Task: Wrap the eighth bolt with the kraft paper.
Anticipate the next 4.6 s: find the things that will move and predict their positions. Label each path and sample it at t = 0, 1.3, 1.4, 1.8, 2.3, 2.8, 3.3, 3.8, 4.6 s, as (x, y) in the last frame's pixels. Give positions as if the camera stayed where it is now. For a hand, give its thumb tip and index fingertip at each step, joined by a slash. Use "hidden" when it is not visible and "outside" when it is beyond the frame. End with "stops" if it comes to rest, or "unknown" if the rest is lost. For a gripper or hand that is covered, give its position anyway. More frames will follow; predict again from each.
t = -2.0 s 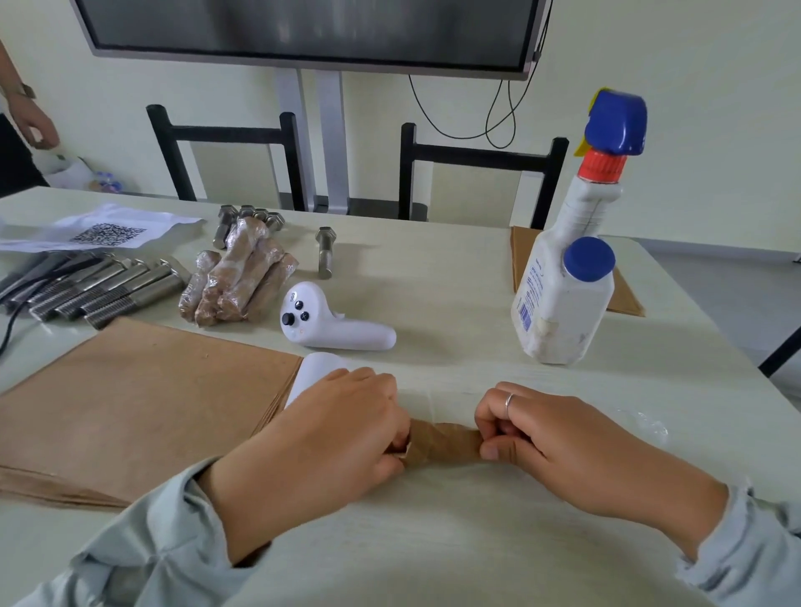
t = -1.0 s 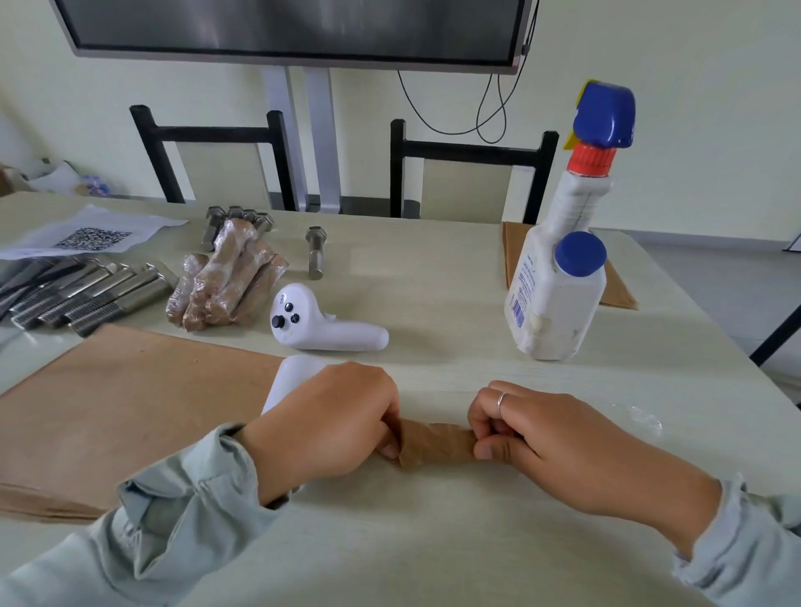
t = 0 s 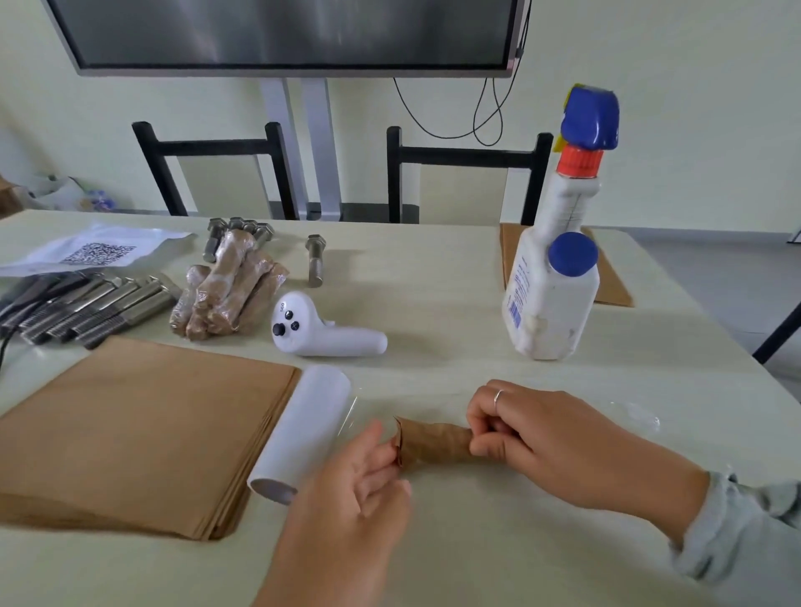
bolt wrapped in kraft paper: (446, 443) (449, 442) (451, 442) (485, 433) (492, 436) (464, 448) (476, 442) (407, 399) (333, 442)
roll of plastic wrap: (302, 433) (302, 433) (302, 433) (302, 433) (302, 433) (302, 433) (302, 433) (302, 433) (236, 418)
left hand: (396, 478)/(379, 409) (411, 437)/(414, 401) (426, 524)/(432, 442) (477, 408)/(454, 401) (508, 412)/(455, 408) (439, 424)/(446, 354) (439, 571)/(458, 481) (403, 441)/(390, 430) (246, 407)/(268, 404)
right hand: (462, 440)/(490, 449) (463, 435)/(487, 448) (459, 435)/(484, 446) (510, 455)/(497, 441) (613, 365)/(612, 385) (447, 385)/(428, 383) (528, 471)/(512, 425) (412, 355)/(407, 334) (279, 409)/(244, 400)

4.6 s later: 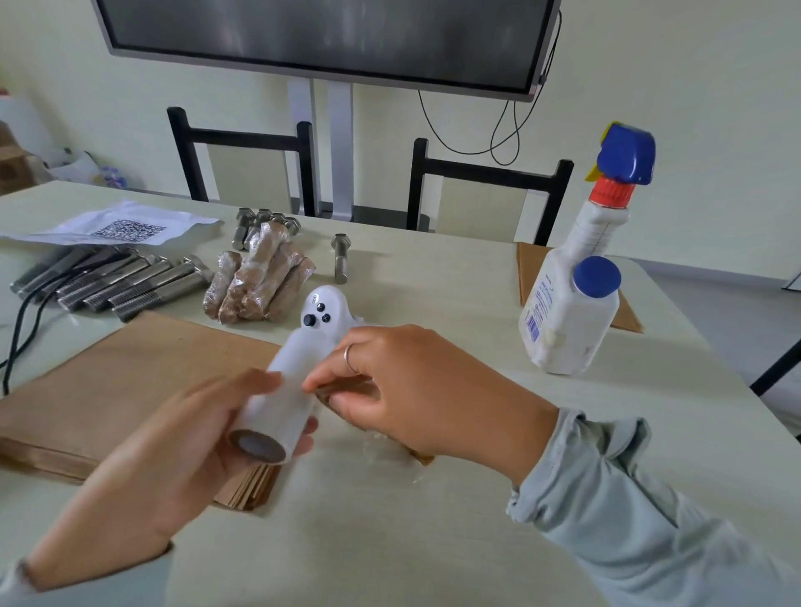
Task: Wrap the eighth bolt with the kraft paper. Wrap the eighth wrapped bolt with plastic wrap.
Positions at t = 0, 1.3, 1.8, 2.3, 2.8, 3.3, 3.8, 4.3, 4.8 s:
bolt wrapped in kraft paper: (372, 428) (349, 436) (391, 444) (427, 437) (426, 430) (509, 332) (518, 330) (509, 342) (497, 383)
roll of plastic wrap: (283, 397) (382, 392) (468, 371) (493, 372) (526, 374) (571, 376) (607, 368) (579, 380) (567, 379)
left hand: (291, 388)/(304, 389) (331, 422)/(347, 369) (365, 445)/(351, 436) (436, 454)/(428, 382) (431, 441)/(394, 446) (529, 339)/(502, 350) (533, 344)/(521, 358) (525, 340)/(516, 372) (515, 304)/(536, 375)
right hand: (325, 392)/(292, 381) (334, 385)/(365, 339) (436, 367)/(454, 321) (459, 382)/(456, 353) (459, 387)/(449, 364) (560, 279)/(506, 257) (560, 330)/(508, 296) (519, 346)/(496, 323) (522, 353)/(482, 327)

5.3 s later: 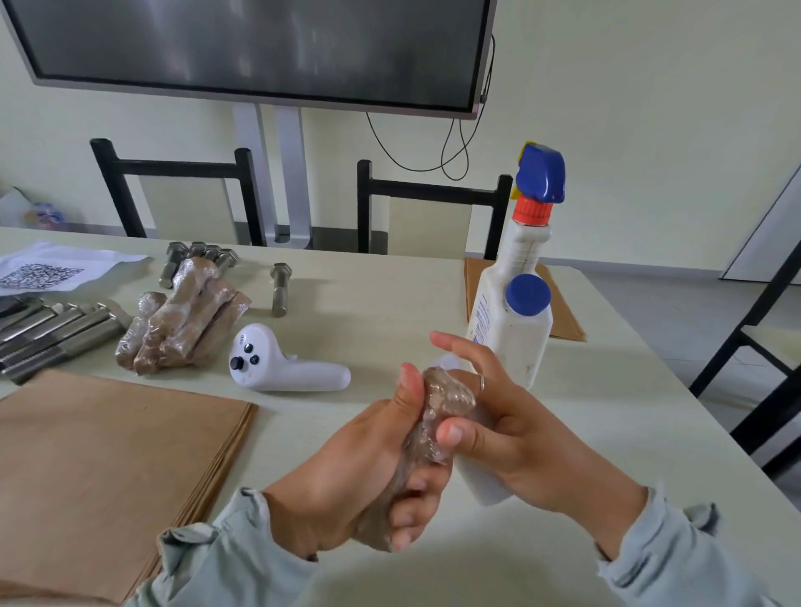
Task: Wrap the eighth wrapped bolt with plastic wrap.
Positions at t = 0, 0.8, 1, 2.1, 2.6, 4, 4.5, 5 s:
bolt wrapped in kraft paper: (414, 451) (433, 436) (441, 415) (445, 416) (416, 435) (410, 426) (417, 425) (425, 419)
roll of plastic wrap: (476, 451) (482, 446) (484, 434) (486, 423) (443, 431) (467, 368) (451, 377) (452, 392)
left hand: (409, 342)/(472, 447) (431, 364)/(449, 472) (451, 374)/(454, 437) (464, 391)/(450, 362) (408, 370)/(436, 377) (396, 362)/(430, 373) (428, 399)/(440, 391) (417, 386)/(448, 382)
right hand: (436, 449)/(404, 377) (461, 426)/(414, 374) (431, 411)/(434, 362) (421, 390)/(415, 363) (438, 376)/(414, 358) (428, 388)/(411, 331) (431, 384)/(439, 318) (432, 373)/(419, 330)

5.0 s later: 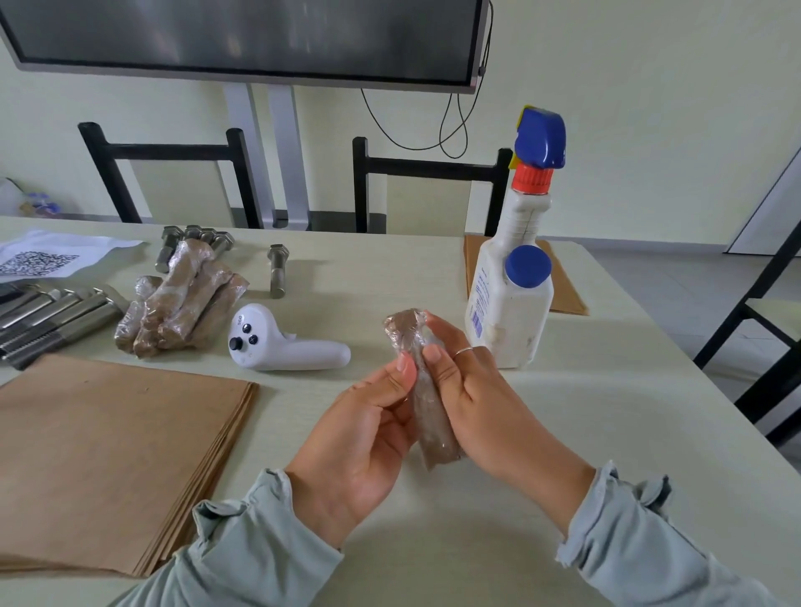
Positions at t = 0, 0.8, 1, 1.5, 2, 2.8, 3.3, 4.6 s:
bolt wrapped in kraft paper: (424, 390) (414, 386) (417, 388) (423, 384) (416, 382) (406, 383) (421, 385) (424, 372)
roll of plastic wrap: (452, 364) (454, 387) (456, 383) (463, 365) (460, 388) (454, 394) (458, 392) (444, 444)
left hand: (416, 358)/(448, 355) (422, 365)/(432, 360) (420, 370)/(431, 375) (416, 355)/(447, 359) (425, 375)/(440, 372) (435, 374)/(448, 351) (433, 379)/(454, 379) (439, 385)/(422, 388)
right hand: (431, 345)/(417, 304) (448, 341)/(455, 310) (445, 342)/(459, 302) (437, 342)/(469, 298) (460, 333)/(463, 317) (444, 351)/(454, 313) (443, 350)/(453, 306) (405, 389)/(416, 351)

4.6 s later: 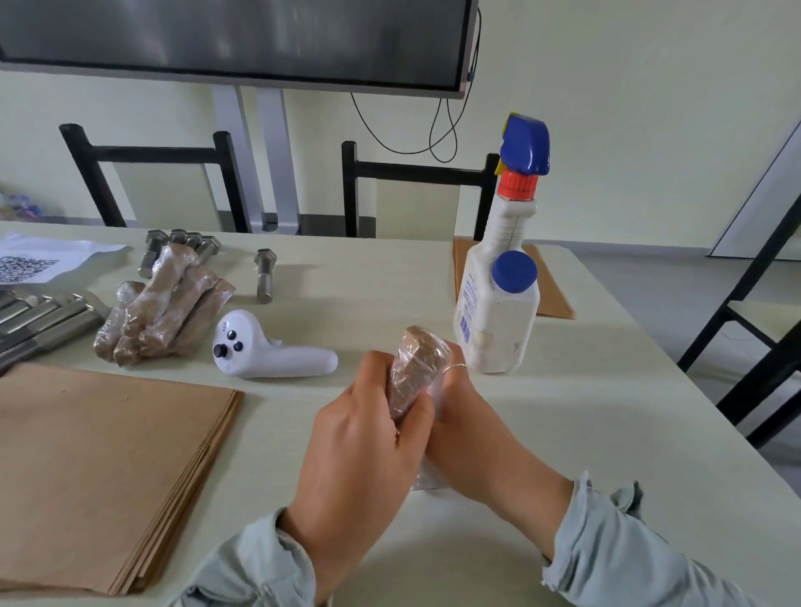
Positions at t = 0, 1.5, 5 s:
bolt wrapped in kraft paper: (411, 379) (390, 365) (320, 358)
left hand: (426, 391)/(408, 395) (440, 371)/(405, 385) (349, 327)/(363, 330)

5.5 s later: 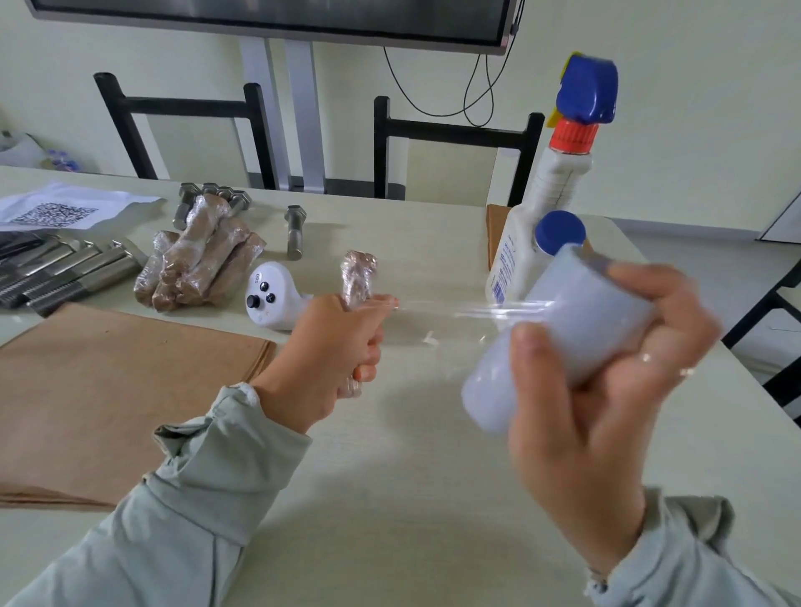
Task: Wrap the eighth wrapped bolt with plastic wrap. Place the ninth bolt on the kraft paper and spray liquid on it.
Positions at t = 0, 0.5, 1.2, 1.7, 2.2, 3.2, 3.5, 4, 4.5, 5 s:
bolt wrapped in kraft paper: (354, 313) (339, 316) (263, 265) (333, 314) (247, 213) (161, 236) (148, 248) stops
roll of plastic wrap: (554, 340) (528, 344) (500, 351) (479, 371) (463, 380) (459, 378) (463, 360) (410, 359) (412, 358) (372, 341)
left hand: (398, 300)/(399, 310) (349, 245)/(352, 288) (289, 216)/(300, 237) (364, 260)/(359, 292) (268, 195)/(274, 210) (146, 240)/(158, 262) (381, 258)/(390, 246) (435, 316)/(401, 297) (403, 315)/(420, 328) (368, 292)/(406, 317)
right hand: (520, 321)/(604, 282) (514, 305)/(551, 269) (481, 320)/(516, 284) (463, 348)/(494, 312) (438, 350)/(466, 318) (439, 358)/(461, 310) (462, 320)/(481, 261) (463, 324)/(440, 300) (487, 332)/(471, 335) (502, 326)/(486, 332)

